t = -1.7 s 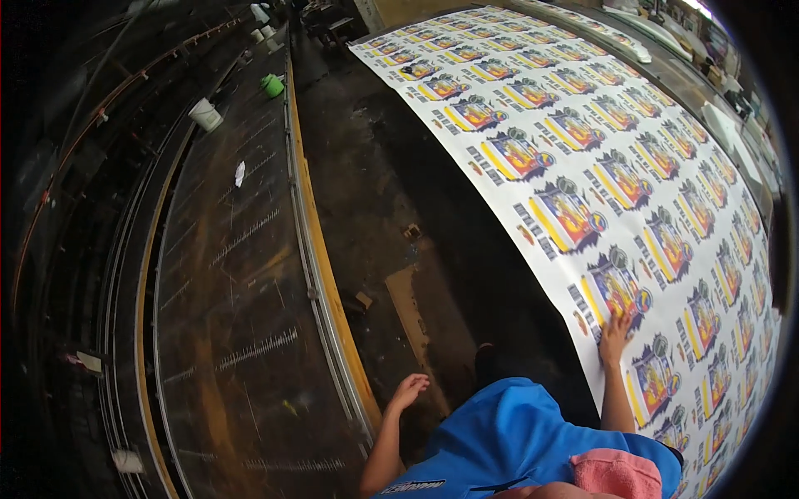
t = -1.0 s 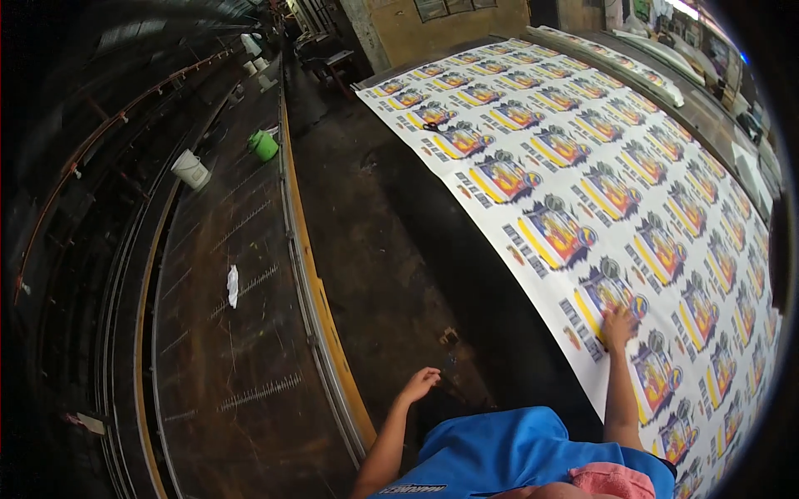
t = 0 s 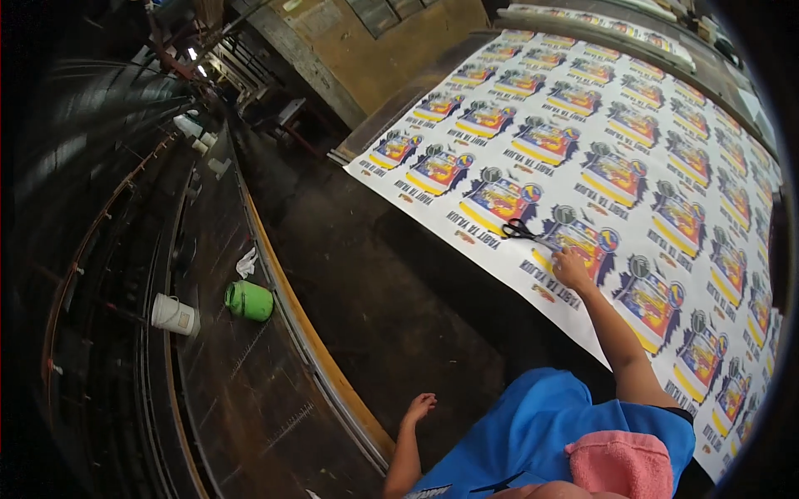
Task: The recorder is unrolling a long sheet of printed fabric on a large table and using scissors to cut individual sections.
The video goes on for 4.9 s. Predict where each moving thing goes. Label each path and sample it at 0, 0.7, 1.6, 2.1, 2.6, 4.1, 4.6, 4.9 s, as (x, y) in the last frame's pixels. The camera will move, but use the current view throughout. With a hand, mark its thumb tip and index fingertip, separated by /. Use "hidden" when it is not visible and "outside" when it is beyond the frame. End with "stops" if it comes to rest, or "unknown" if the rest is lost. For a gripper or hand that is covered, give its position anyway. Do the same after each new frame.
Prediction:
black-handled scissors: (527, 233) (527, 233) (471, 105) (460, 124) (373, 152) stops
left hand: (434, 398)/(436, 397) (375, 341)/(381, 341) (325, 246)/(329, 251) (320, 233)/(324, 237) (293, 221)/(295, 229) (304, 228)/(309, 234) (297, 224)/(300, 227) (315, 216)/(318, 217)
right hand: (557, 267)/(556, 259) (443, 202)/(440, 192) (467, 119)/(469, 109) (458, 126)/(460, 121) (314, 119)/(316, 115) (197, 175)/(200, 165) (196, 187)/(199, 172) (224, 151)/(225, 150)

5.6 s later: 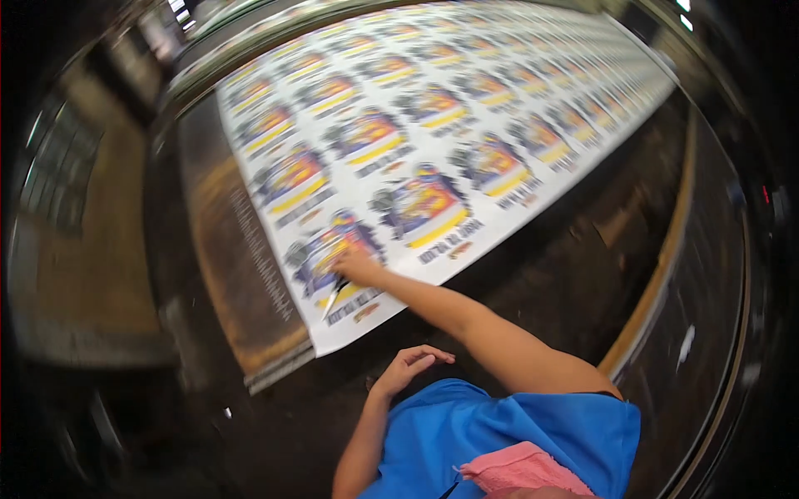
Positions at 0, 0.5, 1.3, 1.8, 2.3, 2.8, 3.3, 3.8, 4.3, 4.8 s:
black-handled scissors: (340, 283) (346, 268) (437, 307) (427, 287) (374, 207) (328, 152) (314, 122) (454, 171) (544, 260) (525, 246)
long white printed fabric sheet: (424, 137) (424, 137) (420, 157) (420, 164) (407, 154) (377, 144) (367, 156) (422, 138) (468, 139) (475, 150)
left hand: (429, 357)/(440, 355) (428, 336)/(437, 339) (397, 296)/(405, 303) (401, 293)/(410, 302) (406, 310)/(415, 317) (412, 328)/(403, 333) (417, 331)/(410, 337) (433, 310)/(438, 309) (476, 244)/(484, 254) (480, 247)/(484, 260)
right hand: (342, 271)/(335, 269) (361, 278)/(360, 267) (438, 315)/(430, 310) (424, 291)/(420, 277) (371, 211)/(369, 206) (322, 149)/(321, 150) (313, 120)/(309, 121) (454, 177)/(449, 169) (545, 262)/(535, 256) (529, 252)/(517, 241)

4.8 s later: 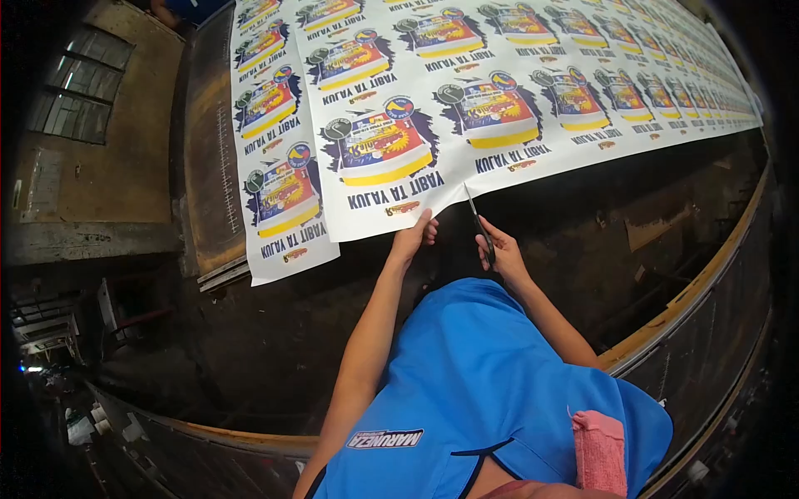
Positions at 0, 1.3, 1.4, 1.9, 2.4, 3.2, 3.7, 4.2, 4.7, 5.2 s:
black-handled scissors: (481, 227) (461, 159) (450, 133) (398, 47) (375, 1) (528, 94) (595, 212) (584, 224) (577, 192) (577, 185)
long white printed fabric sheet: (468, 94) (456, 96) (453, 89) (433, 49) (407, 67) (490, 18) (538, 24) (538, 26) (527, 40) (527, 53)
left hand: (429, 211)/(433, 224) (427, 217)/(432, 231) (426, 220)/(430, 233) (424, 230)/(427, 239) (427, 240)/(434, 247) (441, 236)/(442, 235) (503, 165)/(508, 165) (498, 164)/(499, 163) stops
right hand: (479, 238)/(477, 217) (458, 163)/(456, 151) (444, 130)/(441, 122) (393, 46)/(393, 43) outside (525, 91)/(518, 81) (592, 218)/(590, 202) (585, 236)/(581, 213) (582, 199)/(570, 190) (580, 186)/(567, 179)

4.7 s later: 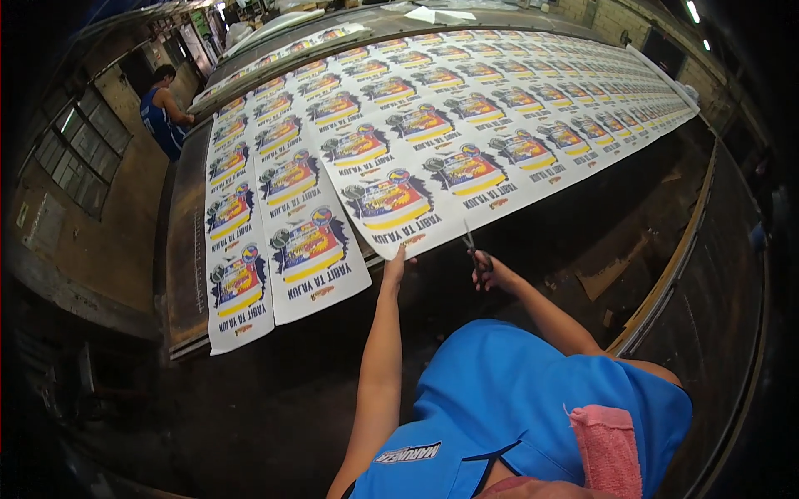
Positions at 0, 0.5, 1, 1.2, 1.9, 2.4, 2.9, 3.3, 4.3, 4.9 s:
black-handled scissors: (474, 252) (473, 246) (472, 248) (470, 239) (427, 179) (385, 133) (369, 110) (448, 148) (531, 147) (583, 164)
long white printed fabric sheet: (424, 137) (427, 150) (421, 153) (424, 157) (413, 139) (391, 118) (381, 121) (499, 110) stops
left hand: (401, 245)/(406, 242) (400, 243)/(406, 242) (401, 246)/(406, 247) (401, 248)/(406, 249) (403, 267)/(411, 274) (405, 274)/(409, 280) (403, 292)/(402, 299) (414, 292)/(418, 294) (615, 235)/(598, 242) (640, 244)/(625, 242)
right hand: (478, 256)/(471, 253) (472, 244)/(467, 244) (470, 250)/(466, 240) (465, 240)/(462, 232) (424, 179)/(422, 175) (381, 133)/(380, 131) (367, 109)/(364, 106) (445, 144)/(440, 143) (531, 139)/(525, 136) (585, 156)/(581, 157)

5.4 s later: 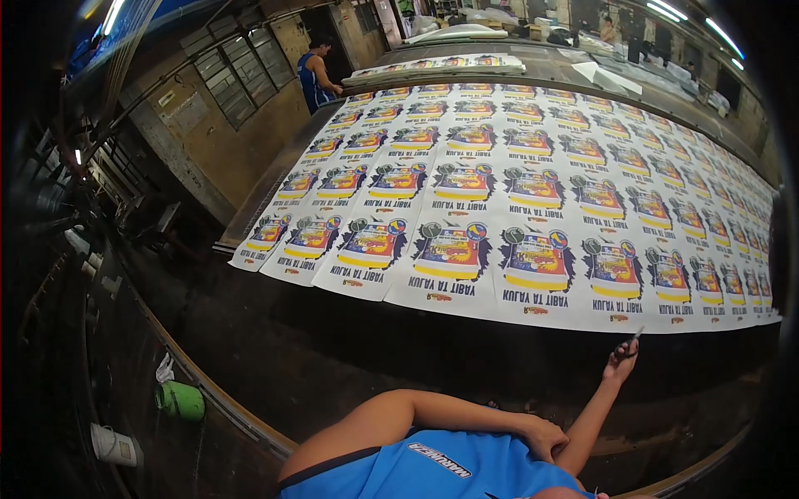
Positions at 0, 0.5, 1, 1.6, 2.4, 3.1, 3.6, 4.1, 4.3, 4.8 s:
black-handled scissors: (627, 347) (589, 374) (493, 369) (481, 351) (494, 335) (495, 293) (498, 243) (500, 178) (502, 153) (521, 182)
long white printed fabric sheet: (512, 200) (512, 200) (512, 200) (488, 235) (481, 224) (487, 197) (491, 172) (501, 165) (505, 161) (511, 170)
left hand: (550, 470)/(551, 451) (516, 391)/(522, 392) (453, 306)/(461, 317) (455, 311)/(457, 321) (459, 307)/(458, 315) (450, 317)/(446, 326) (441, 323)/(437, 329) (431, 329)/(428, 331) stops
right hand: (637, 341)/(634, 339) (593, 377)/(595, 367) (485, 373)/(496, 361) (478, 352)/(482, 347) (488, 336)/(495, 329) (488, 296)/(497, 285) (492, 245)/(500, 238) (496, 174)/(500, 172) (497, 149)/(500, 149) (518, 180)/(519, 176)

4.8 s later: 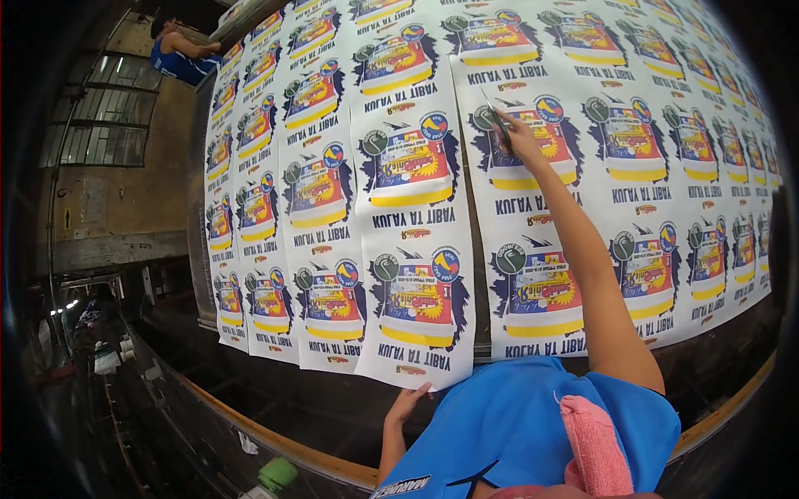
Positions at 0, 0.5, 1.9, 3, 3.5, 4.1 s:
black-handled scissors: (499, 125) (619, 229) (604, 387) (589, 156) (550, 44) (604, 111)
long white printed fabric sheet: (487, 181) (524, 204) (608, 305) (639, 178) (594, 137) (652, 168)
left hand: (429, 384)/(430, 379) (428, 379)/(437, 375) (578, 363)/(569, 368) (547, 397)/(539, 401) (537, 410)/(532, 412) (533, 389)/(531, 385)
right hand: (494, 125)/(494, 111) (616, 227)/(618, 210) (604, 394)/(604, 372) (588, 154)/(584, 138) (548, 36)/(539, 34) (611, 101)/(596, 100)

